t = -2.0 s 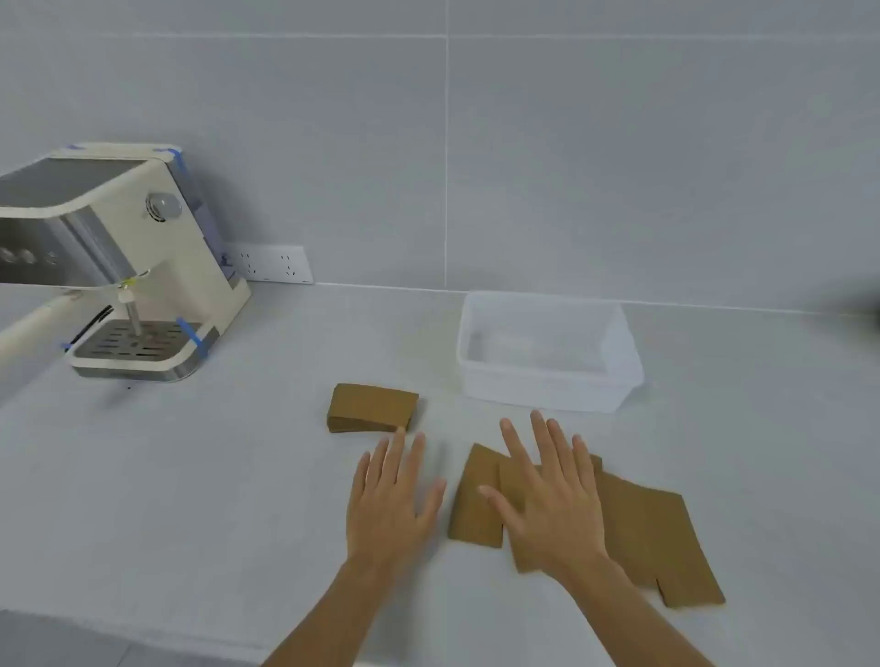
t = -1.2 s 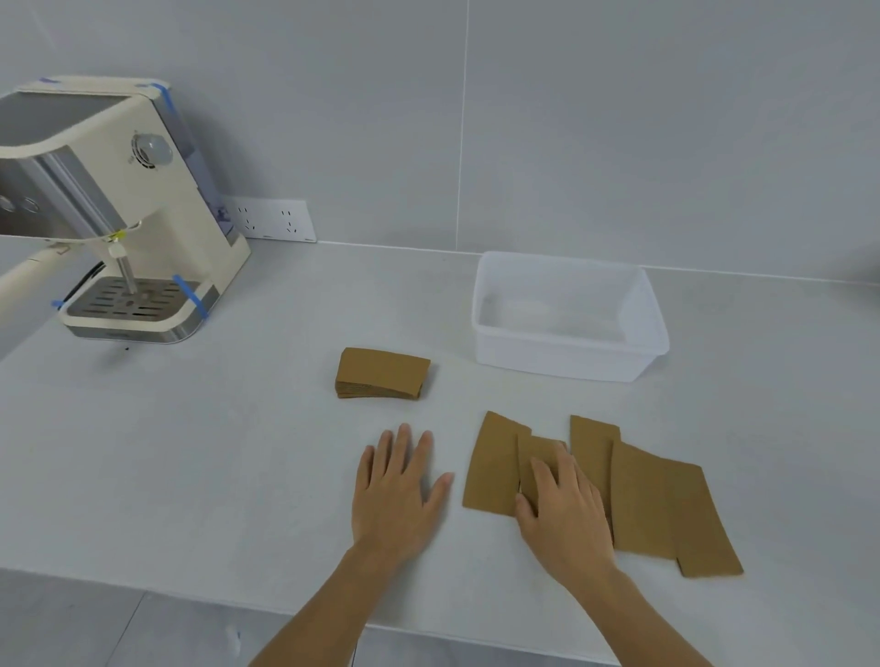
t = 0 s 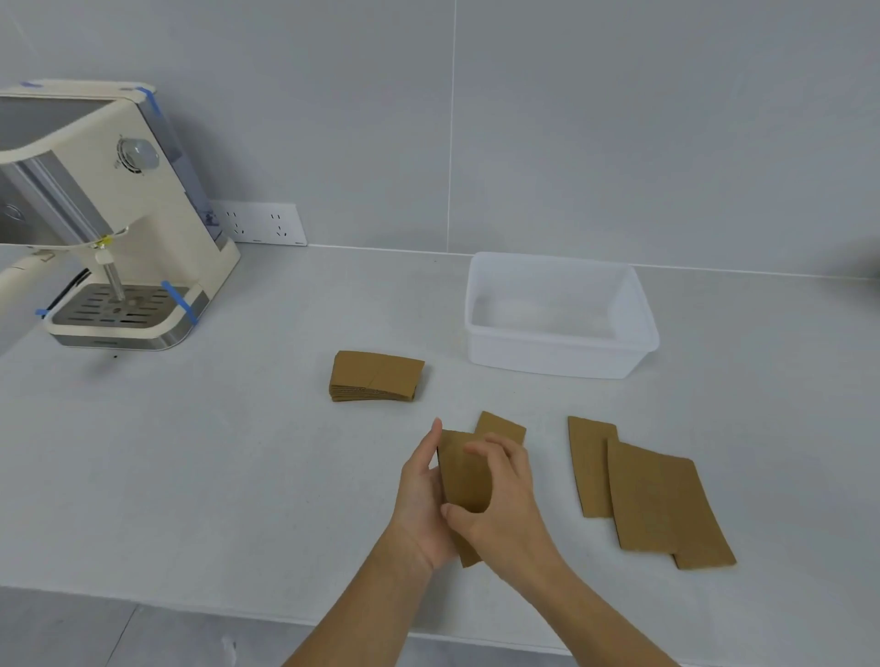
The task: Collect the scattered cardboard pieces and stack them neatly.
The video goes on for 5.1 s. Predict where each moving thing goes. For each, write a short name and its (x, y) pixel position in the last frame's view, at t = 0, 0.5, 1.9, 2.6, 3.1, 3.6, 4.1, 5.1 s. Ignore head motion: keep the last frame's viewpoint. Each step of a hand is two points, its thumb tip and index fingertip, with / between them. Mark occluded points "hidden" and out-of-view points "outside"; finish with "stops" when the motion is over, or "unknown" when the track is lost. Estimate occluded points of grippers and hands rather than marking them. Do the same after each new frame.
brown cardboard sleeve: (469, 492) (421, 491) (434, 468) hidden hidden hidden hidden hidden
brown cardboard sleeve: (499, 437) (499, 437) (484, 418) (478, 469) (569, 476) (585, 481) (570, 477) hidden
brown cardboard sleeve: (642, 496) (642, 496) (642, 496) (642, 496) (642, 496) (642, 496) (635, 488) (551, 451)
left hand: (450, 422)/(497, 451) (392, 423)/(444, 429) (407, 405)/(454, 410) (452, 415)/(495, 419) (523, 412)/(559, 421) (537, 418)/(568, 428) (525, 411)/(556, 419) (522, 394)/(573, 401)
right hand: (445, 506)/(456, 445) (478, 454)/(525, 431) (472, 448)/(496, 400) (458, 497)/(474, 452) (577, 447)/(614, 429) (599, 491)/(667, 476) (619, 500)/(664, 467) (541, 479)/(566, 423)

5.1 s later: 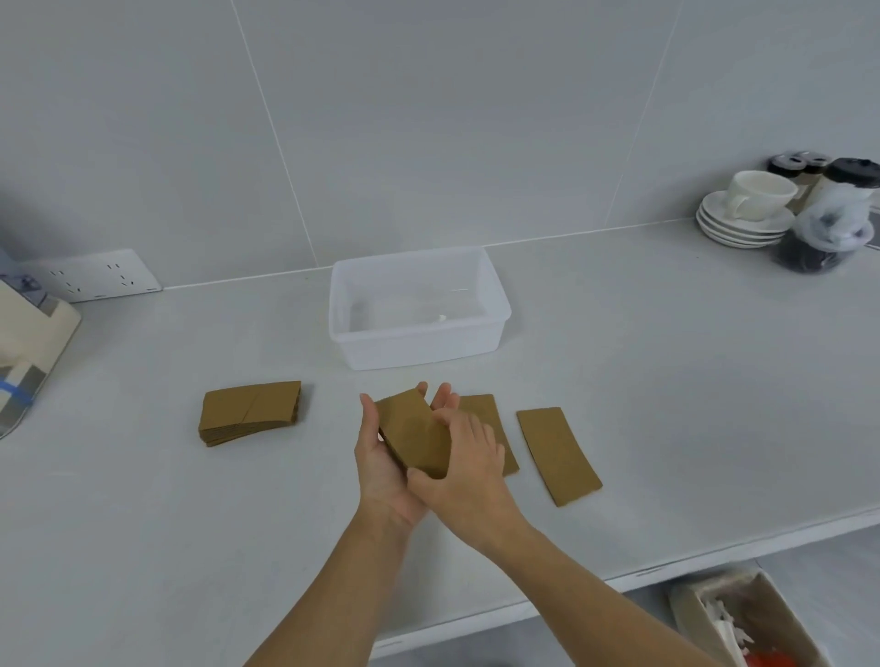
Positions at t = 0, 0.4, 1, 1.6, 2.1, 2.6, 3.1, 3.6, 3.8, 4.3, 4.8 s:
brown cardboard sleeve: (417, 435) (416, 450) (454, 462) (449, 462) (396, 472) hidden hidden hidden hidden hidden hidden
brown cardboard sleeve: (558, 455) (558, 455) (558, 449) (554, 439) (414, 422) (371, 473) (382, 486) (364, 492) (361, 492) (355, 477) hidden
brown cardboard sleeve: (487, 430) (487, 430) (487, 430) (487, 430) (487, 430) (487, 430) (487, 430) (480, 434) (482, 432) (427, 408) (341, 461)
left hand: (375, 389)/(434, 383) (411, 408)/(436, 405) (433, 407)/(458, 413) (416, 402)/(456, 411) (355, 414)/(424, 406) (357, 433)/(392, 430) (373, 436)/(393, 430) (348, 447)/(370, 435) (342, 446)/(367, 435) (329, 430)/(362, 418) (304, 436)/(354, 422)
right hand: (410, 463)/(428, 405) (413, 475)/(419, 435) (527, 439)/(566, 398) (539, 446)/(564, 423) (411, 447)/(425, 415) (374, 496)/(387, 459) (394, 454)/(410, 434) (453, 444)/(503, 412) (466, 445)/(494, 425) (415, 426)/(439, 393) (342, 488)/(343, 441)

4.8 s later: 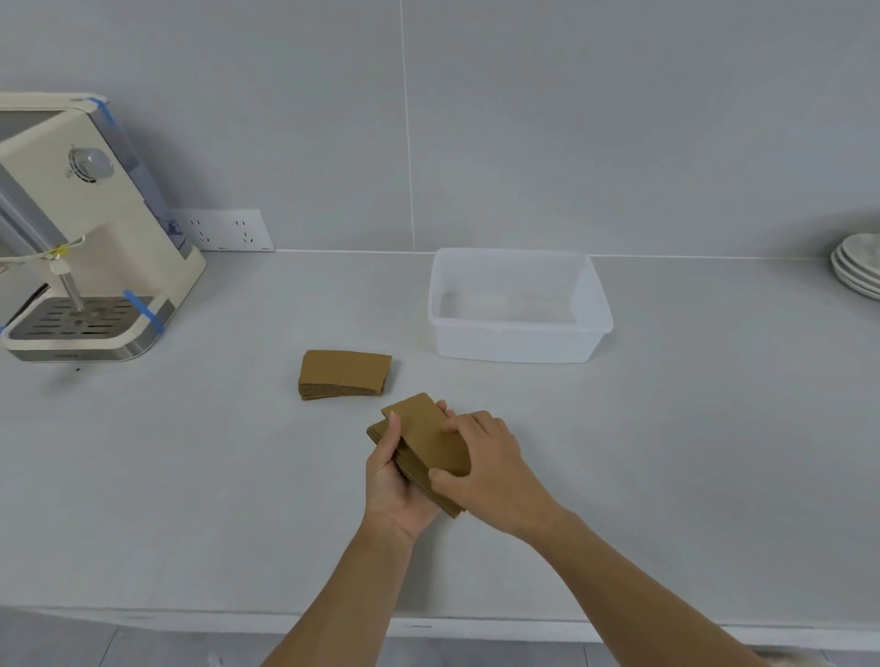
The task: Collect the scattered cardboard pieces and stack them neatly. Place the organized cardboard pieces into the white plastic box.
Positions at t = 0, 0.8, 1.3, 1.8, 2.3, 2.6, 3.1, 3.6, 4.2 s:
brown cardboard sleeve: (430, 439) (429, 470) (447, 505) (437, 502) (425, 411) (422, 405) (413, 392) (363, 352) (336, 351)
left hand: (405, 408)/(448, 404) (430, 424)/(440, 419) (460, 465)/(482, 450) (450, 435)/(491, 457) (403, 432)/(422, 412) (394, 421)/(402, 403) (380, 403)/(377, 393) (333, 352)/(329, 350) (311, 349)/(300, 351)
right hand: (432, 465)/(435, 420) (438, 469)/(436, 443) (453, 430)/(444, 406) (445, 448)/(438, 432) (456, 382)/(459, 366) (456, 384)/(461, 369) (448, 381)/(453, 371) (403, 351)/(409, 351) (372, 354)/(374, 354)

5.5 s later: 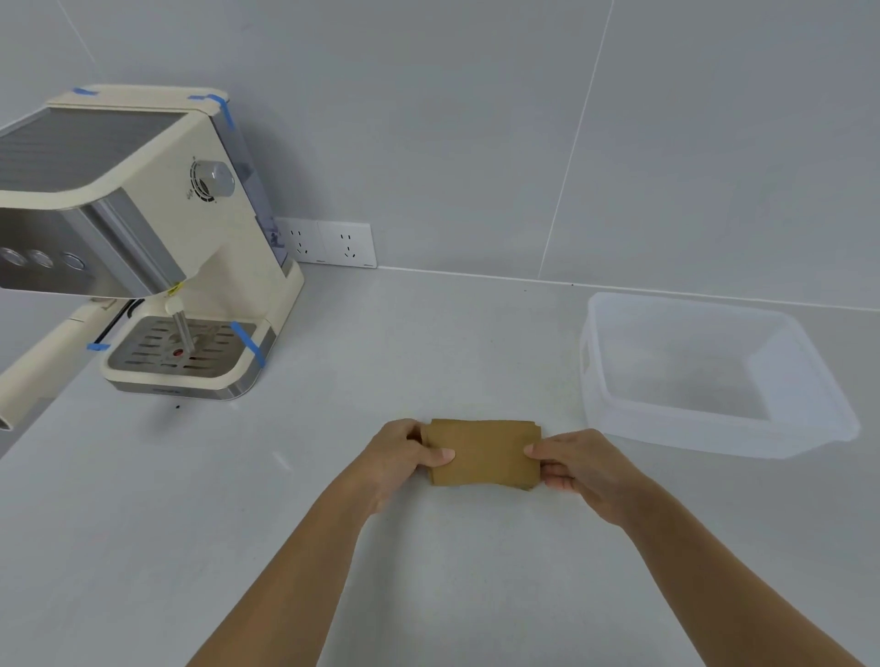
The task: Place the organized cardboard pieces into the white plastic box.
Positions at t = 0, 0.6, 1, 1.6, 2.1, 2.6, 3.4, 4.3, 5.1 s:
stack of brown cardboard sleeves: (481, 455) (477, 472) (482, 482) (479, 490) (479, 492) (481, 495) (474, 503) (494, 454) (714, 304)
left hand: (453, 455)/(449, 440) (455, 489)/(433, 445) (432, 437)/(431, 454) (435, 451)/(444, 454) (429, 449)/(454, 460) (432, 458)/(453, 474) (456, 534)/(445, 488) (462, 475)/(442, 427) (661, 305)/(638, 269)
right hand: (523, 450)/(522, 449) (519, 490)/(518, 451) (514, 505)/(515, 462) (523, 458)/(504, 465) (522, 449)/(508, 467) (524, 459)/(510, 481) (519, 460)/(507, 479) (536, 469)/(543, 428) (756, 320)/(767, 286)

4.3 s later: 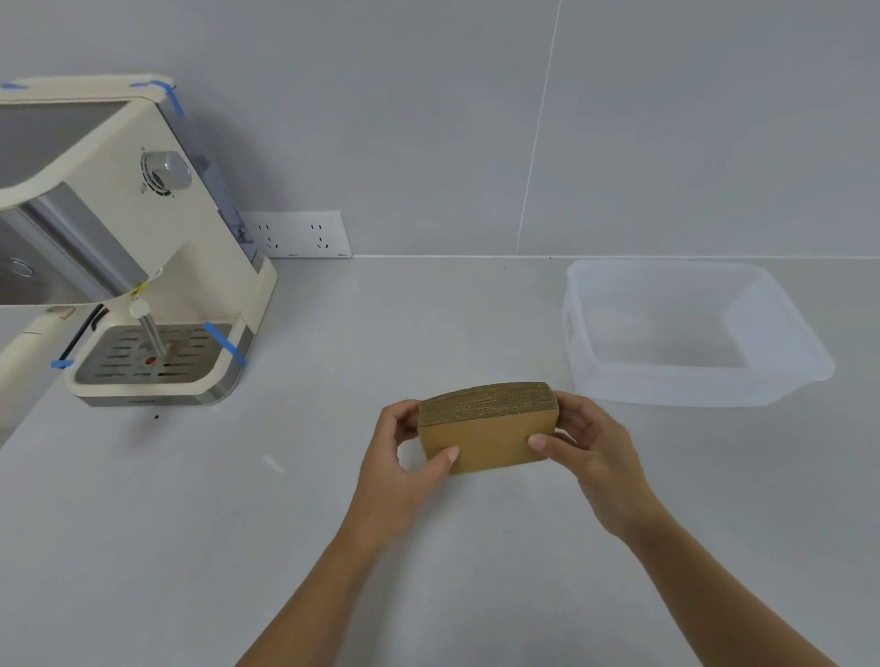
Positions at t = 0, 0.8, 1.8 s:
stack of brown cardboard sleeves: (488, 428) (680, 260) (656, 311)
left hand: (457, 452)/(433, 407) (639, 263)/(614, 230) (629, 302)/(615, 305)
right hand: (530, 439)/(534, 397) (731, 269)/(739, 235) (687, 307)/(690, 317)

